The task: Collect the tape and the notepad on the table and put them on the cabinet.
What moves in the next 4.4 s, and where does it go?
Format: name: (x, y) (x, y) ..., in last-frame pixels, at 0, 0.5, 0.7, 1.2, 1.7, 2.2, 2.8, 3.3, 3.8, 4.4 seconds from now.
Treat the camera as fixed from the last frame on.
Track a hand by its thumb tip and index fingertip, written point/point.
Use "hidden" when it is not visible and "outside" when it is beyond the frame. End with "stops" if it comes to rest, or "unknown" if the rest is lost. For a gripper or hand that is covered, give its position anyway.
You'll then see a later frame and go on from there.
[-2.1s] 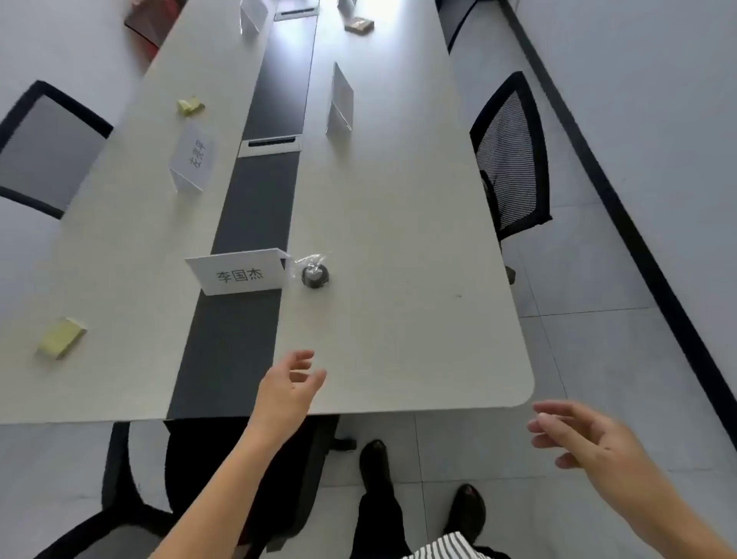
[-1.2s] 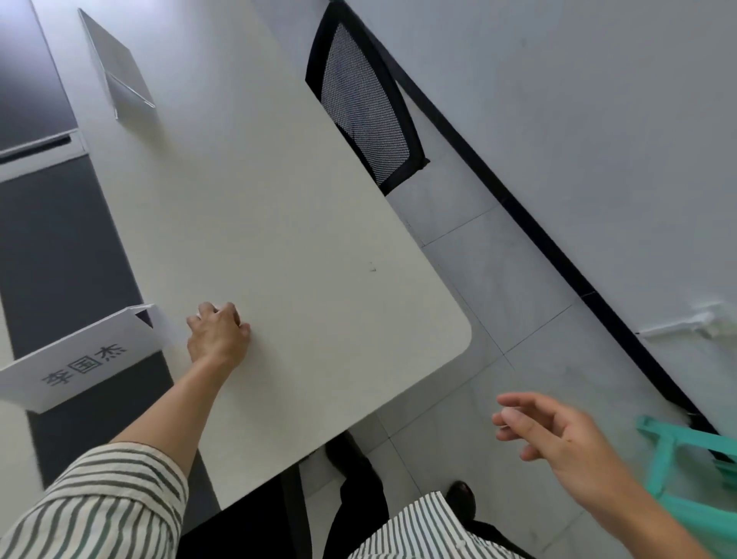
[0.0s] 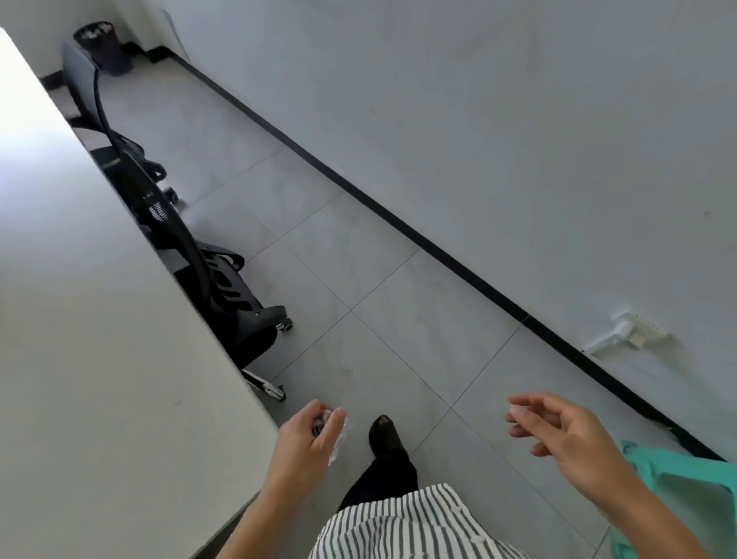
black tape roll in clear plastic wrap: (326, 426) (305, 205) (294, 165) (224, 103) (116, 53) (52, 31) outside outside outside outside
left hand: (341, 408)/(335, 433) (323, 215)/(316, 230) (308, 180)/(306, 190) (238, 124)/(243, 134) (133, 72)/(139, 81) (70, 59)/(81, 69) outside outside outside outside
right hand: (514, 412)/(506, 403) (442, 211)/(437, 210) (418, 151)/(416, 151) (307, 71)/(305, 75) (209, 41)/(207, 45) (106, 31)/(102, 34) (6, 72)/(0, 74) outside outside outside

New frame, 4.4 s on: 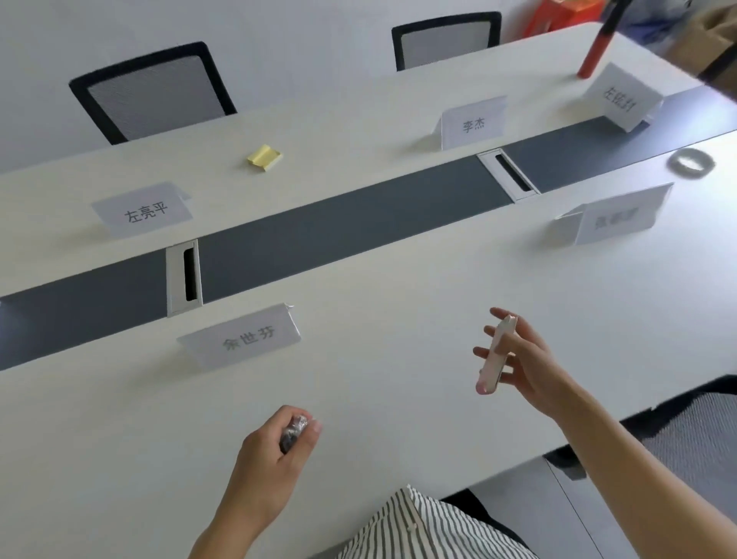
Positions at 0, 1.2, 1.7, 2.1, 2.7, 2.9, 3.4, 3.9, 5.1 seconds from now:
black tape roll in clear plastic wrap: (293, 432) outside outside outside outside outside outside outside outside
pink cartoon spiral notepad: (496, 355) outside outside outside outside outside outside outside outside
white tape roll: (692, 163) (692, 163) (692, 163) (692, 163) (692, 163) (692, 163) (692, 163) (692, 163) outside
left hand: (319, 423)/(313, 430) outside outside outside outside outside outside outside outside
right hand: (493, 339)/(487, 310) outside outside outside outside outside outside outside outside

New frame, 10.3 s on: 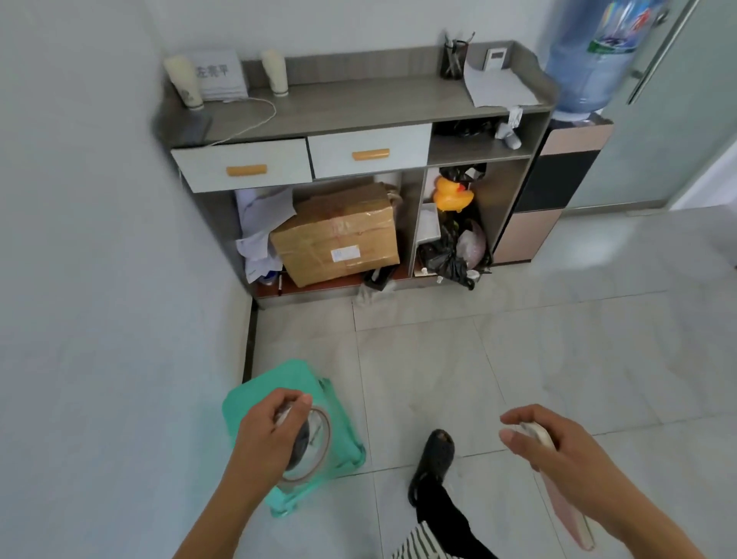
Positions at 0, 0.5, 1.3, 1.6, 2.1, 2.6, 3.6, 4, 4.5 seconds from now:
black tape roll in clear plastic wrap: (298, 441) (327, 263) (303, 146) (301, 133) (291, 116) (322, 92) (370, 87) (365, 89) (365, 89)
pink cartoon spiral notepad: (558, 490) (478, 207) (391, 89) (351, 78) (338, 84) stops
white tape roll: (303, 445) (335, 235) (306, 114) (306, 99) (295, 83) (322, 63) (400, 70) (390, 71) (385, 65)
left hand: (307, 398)/(311, 408) (330, 225)/(333, 230) (302, 116)/(305, 120) (298, 105)/(301, 106) (288, 88)/(292, 91) (313, 71)/(322, 65) (379, 76)/(373, 75) (362, 79)/(359, 82) (351, 94)/(348, 102)
right hand: (499, 437)/(497, 432) (442, 194)/(442, 193) (369, 87)/(370, 85) (338, 77)/(340, 69) (344, 92)/(341, 87) (331, 74)/(330, 76) (409, 81)/(409, 82) (391, 82)/(399, 79) (388, 86)/(391, 86)

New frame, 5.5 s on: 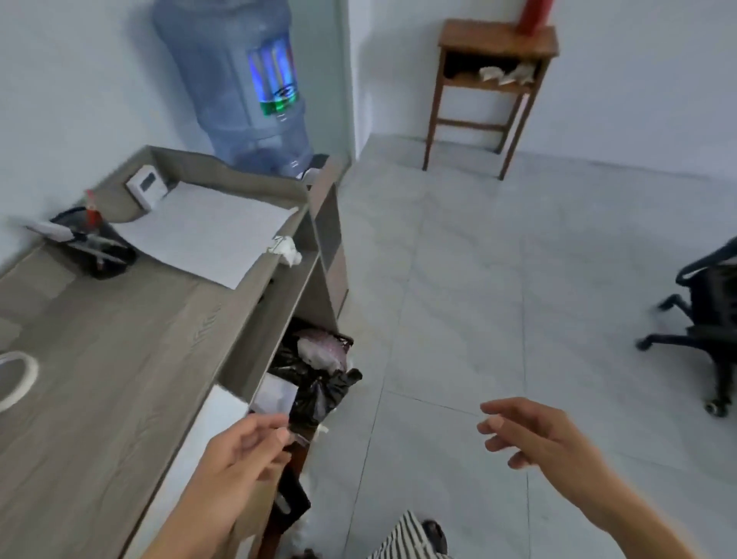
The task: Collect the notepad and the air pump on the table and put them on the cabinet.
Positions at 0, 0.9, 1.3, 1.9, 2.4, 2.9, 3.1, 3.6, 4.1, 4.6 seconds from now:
left hand: (281, 436)/(292, 425) (580, 137)/(580, 141) (658, 91)/(640, 108) (658, 53)/(660, 55) outside outside outside outside outside outside
right hand: (491, 422)/(480, 413) outside outside outside outside outside outside outside outside outside

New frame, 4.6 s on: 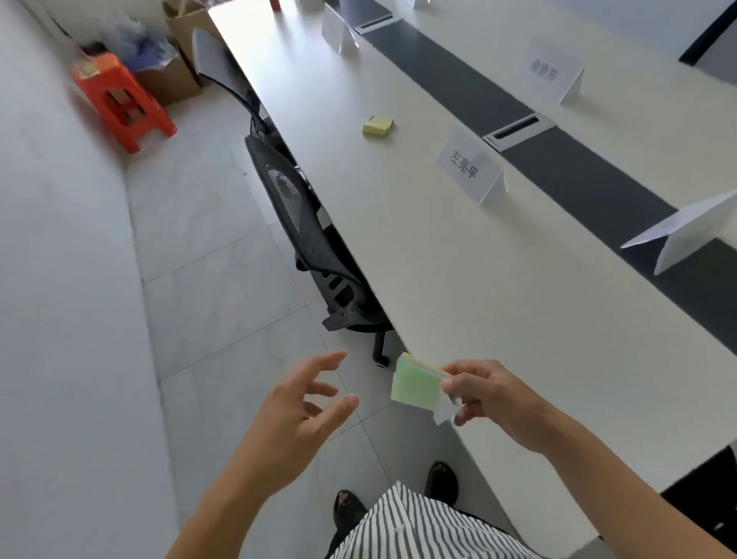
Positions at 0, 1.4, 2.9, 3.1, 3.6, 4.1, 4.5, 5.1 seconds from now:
yellow sticky notepad with loose green sheet: (421, 385) (100, 287) (161, 63) (194, 53) (255, 31) (271, 27) (270, 29) (228, 16)
yellow sticky notepad: (378, 126) (378, 126) (378, 126) (378, 126) (378, 126) (375, 124) (368, 128) (284, 39)
left hand: (355, 395)/(352, 354) (77, 273)/(77, 282) (171, 59)/(176, 60) (203, 50)/(208, 51) (262, 27)/(268, 30) (278, 25)/(285, 35) (279, 26)/(285, 36) (230, 11)/(239, 12)
right hand: (446, 391)/(426, 392) (112, 293)/(116, 284) (230, 75)/(235, 76) (263, 76)/(268, 76) (325, 106)/(326, 110) (372, 117)/(382, 121) (364, 114)/(383, 121) (290, 27)/(286, 26)

